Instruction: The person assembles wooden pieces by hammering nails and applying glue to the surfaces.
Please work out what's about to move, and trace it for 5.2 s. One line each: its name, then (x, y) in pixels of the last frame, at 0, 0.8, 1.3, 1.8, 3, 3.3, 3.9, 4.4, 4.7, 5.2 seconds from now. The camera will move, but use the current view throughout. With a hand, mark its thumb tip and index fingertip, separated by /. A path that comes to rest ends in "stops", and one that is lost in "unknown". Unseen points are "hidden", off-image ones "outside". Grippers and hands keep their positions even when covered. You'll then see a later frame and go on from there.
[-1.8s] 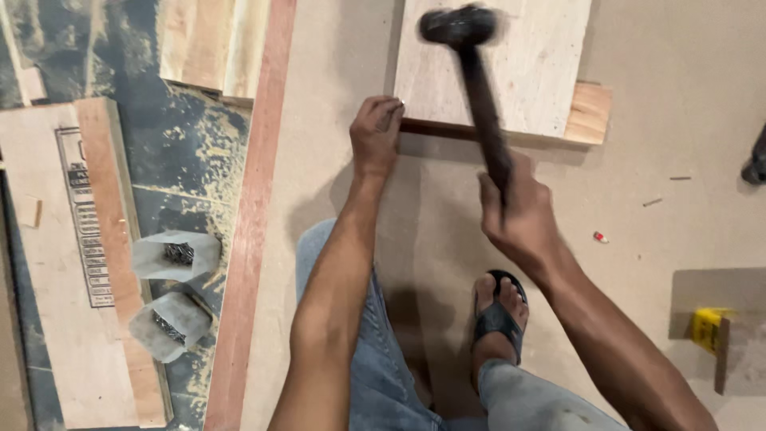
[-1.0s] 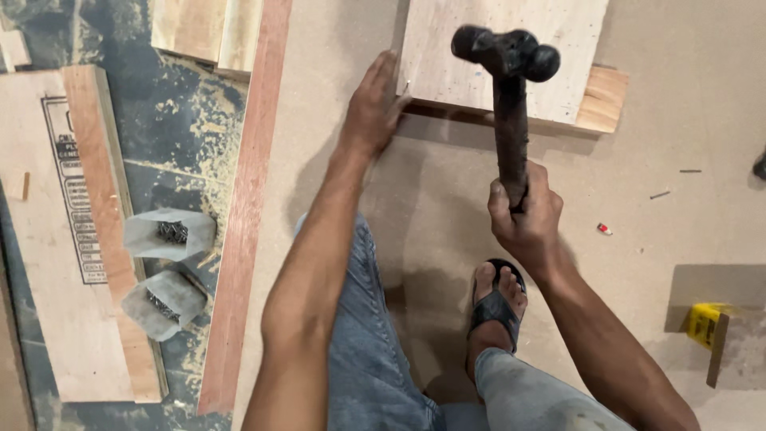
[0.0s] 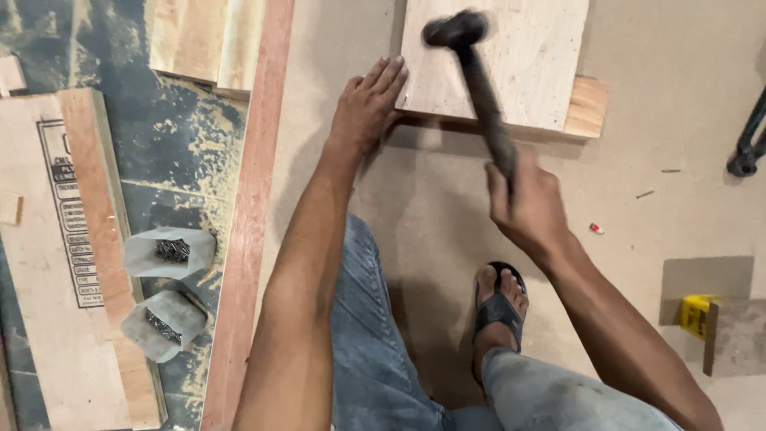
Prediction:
ball-peen hammer: (483, 102) (454, 115) (592, 99) (503, 105) (458, 110) (442, 130) (453, 116) (470, 104) (444, 127) (474, 139)
left hand: (398, 114)/(404, 70) (395, 105)/(401, 61) (435, 145)/(426, 102) (419, 161)/(434, 113) (417, 166)/(426, 116) (432, 184)/(412, 150) (435, 189)/(414, 155) (434, 192)/(413, 158) (431, 188)/(410, 152) (418, 156)/(390, 131)
right hand: (494, 173)/(507, 154) (469, 167)/(486, 157) (556, 131)/(557, 123) (502, 171)/(513, 155) (475, 166)/(483, 151) (466, 168)/(476, 153) (470, 169)/(477, 155) (476, 171)/(483, 163) (456, 174)/(467, 166) (470, 172)/(466, 175)

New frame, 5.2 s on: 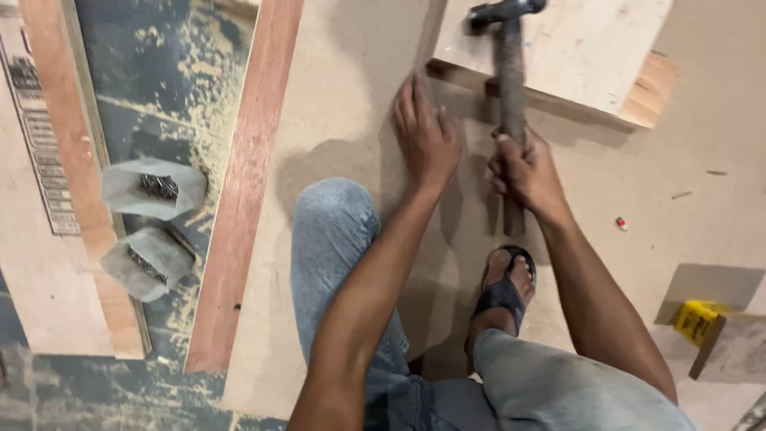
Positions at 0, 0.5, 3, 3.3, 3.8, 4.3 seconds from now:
ball-peen hammer: (512, 102) (547, 114) (643, 209) stops
large translucent plastic nail container: hidden hidden (744, 265) (712, 273) (693, 268) (677, 283)
bunch of steel nails: hidden hidden outside outside (700, 266) (708, 286)
left hand: (446, 113)/(420, 79) (488, 106)/(451, 86) (612, 150)/(637, 106) (617, 175)/(627, 128) (581, 224)/(593, 199) (565, 224)/(565, 207)
right hand: (503, 138)/(495, 142) (501, 167)/(511, 158) (749, 288)/(757, 260) (658, 293)/(702, 270) (647, 268)/(715, 268) (683, 285)/(677, 281)

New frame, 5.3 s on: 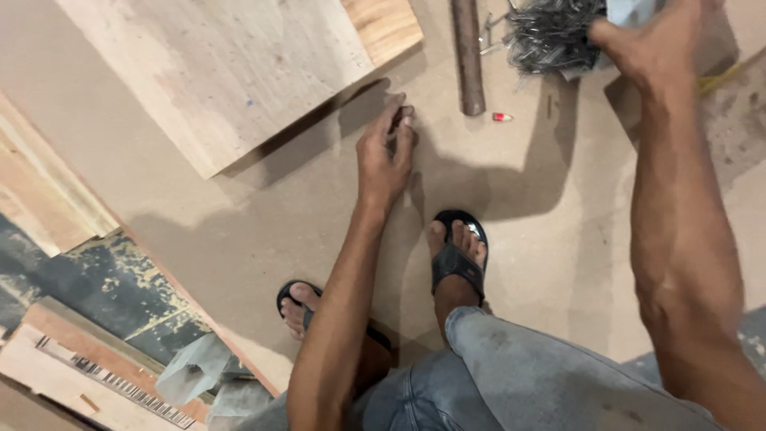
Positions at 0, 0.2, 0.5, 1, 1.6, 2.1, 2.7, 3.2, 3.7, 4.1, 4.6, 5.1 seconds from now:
ball-peen hammer: (467, 38) (467, 38) (467, 38) (467, 38) (467, 38) outside (432, 9) (376, 32) (377, 43) outside outside outside
large translucent plastic nail container: (604, 26) (600, 30) (632, 36) (651, 17) outside stops
bunch of steel nails: (551, 36) (541, 36) (506, 31) stops
steel nail: hidden hidden hidden hidden (392, 69) (285, 14) (295, 15) (292, 19) (291, 19) (296, 13) (301, 4) (301, 4)
left hand: (408, 122)/(403, 99) (407, 121)/(401, 98) (406, 121)/(400, 99) (406, 118)/(402, 98) (414, 98)/(398, 73) (313, 22)/(307, 12) (319, 9)/(312, 5) (322, 16)/(312, 7) (320, 13)/(312, 8) (328, 23)/outside (356, 92)/(343, 38) (357, 88)/(343, 36)
right hand: (606, 35)/outside (622, 33)/outside outside outside (424, 68)/(422, 57) (446, 15)/outside (433, 72)/(453, 38) (425, 117)/(445, 87) (426, 107)/(448, 85) (436, 82)/(468, 54) (437, 68)/(465, 42) (444, 79)/(463, 53)

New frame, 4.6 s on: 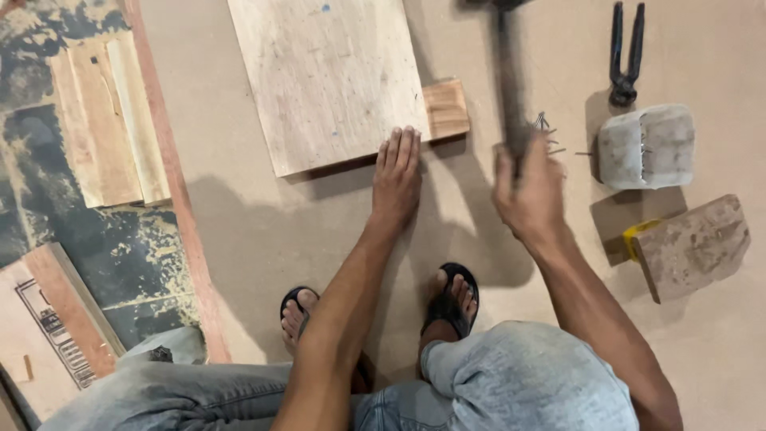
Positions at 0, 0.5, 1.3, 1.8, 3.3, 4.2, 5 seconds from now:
ball-peen hammer: (510, 81) (540, 100) (512, 114) (547, 152) (443, 145) (435, 249) (435, 249)
left hand: (410, 174)/(415, 136) (412, 171)/(416, 135) (411, 171)/(418, 137) (413, 171)/(420, 138) (403, 180)/(416, 148) (370, 178)/(362, 130) (423, 169)/(431, 147)
right hand: (503, 159)/(519, 150) (507, 165)/(519, 155) (500, 177)/(512, 167) (479, 175)/(483, 171) (459, 190)/(471, 175) (468, 230)/(470, 226) (457, 160)/(461, 136)

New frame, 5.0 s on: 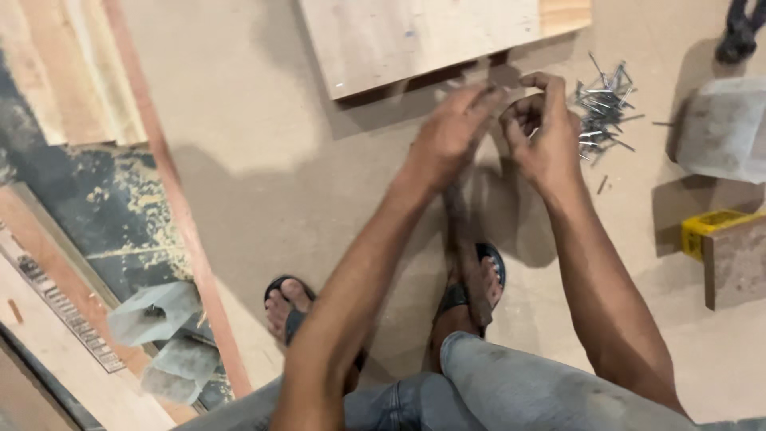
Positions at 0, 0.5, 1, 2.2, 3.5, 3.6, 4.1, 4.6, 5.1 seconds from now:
ball-peen hammer: (460, 227) (460, 227) (465, 212) (362, 28) (376, 61) (380, 65) (401, 26) (375, 45) (391, 14)
steel nail: (515, 91) (387, 63) (324, 32) (310, 34) (310, 33) (310, 38) (318, 18) stops
left hand: (477, 118)/(493, 92) (411, 73)/(409, 54) (350, 32)/(343, 22) (339, 44)/(333, 32) (335, 41)/(329, 34) (334, 40)/(330, 29) (372, 99)/(369, 41) stops
right hand: (518, 113)/(532, 84) (475, 108)/(487, 84) (471, 222)/(467, 208) (425, 104)/(438, 80) (420, 124)/(439, 112) (422, 123)/(443, 110) (427, 100)/(444, 85) (428, 90)/(439, 65) (434, 87)/(449, 69)

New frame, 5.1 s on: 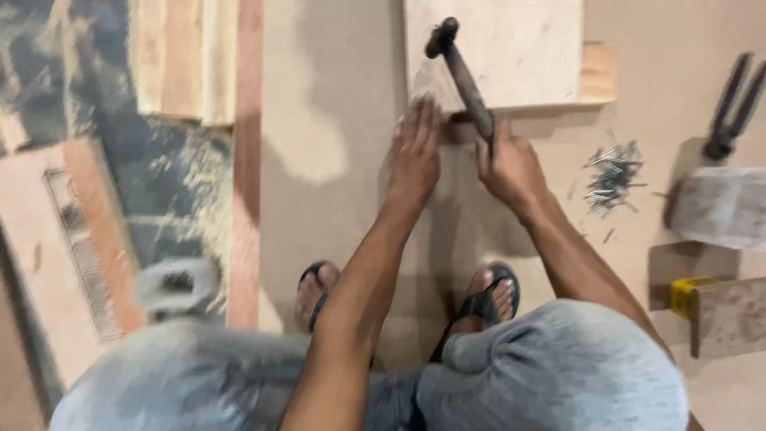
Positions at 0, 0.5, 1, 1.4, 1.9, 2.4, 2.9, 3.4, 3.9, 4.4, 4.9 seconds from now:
ball-peen hammer: (467, 89) (480, 83) (579, 87) (499, 91) (595, 86) (556, 119) (513, 123) (460, 117) (528, 169) (530, 176) (532, 169)
left hand: (423, 152)/(433, 110) (415, 158)/(429, 112) (411, 156)/(427, 111) (413, 161)/(425, 114) (418, 158)/(428, 111) (415, 158)/(429, 111) (409, 157)/(428, 110) (412, 156)/(426, 112) (426, 147)/(436, 109) (598, 184)/(607, 175) (606, 188)/(620, 179)
right hand: (478, 149)/(491, 138) (484, 150)/(495, 135) (515, 153)/(515, 147) (488, 166)/(496, 155) (506, 150)/(515, 137) (483, 159)/(488, 150) (481, 154)/(491, 136) (463, 158)/(482, 136) (502, 186)/(508, 181) (502, 204)/(507, 195) (501, 203)/(509, 198)

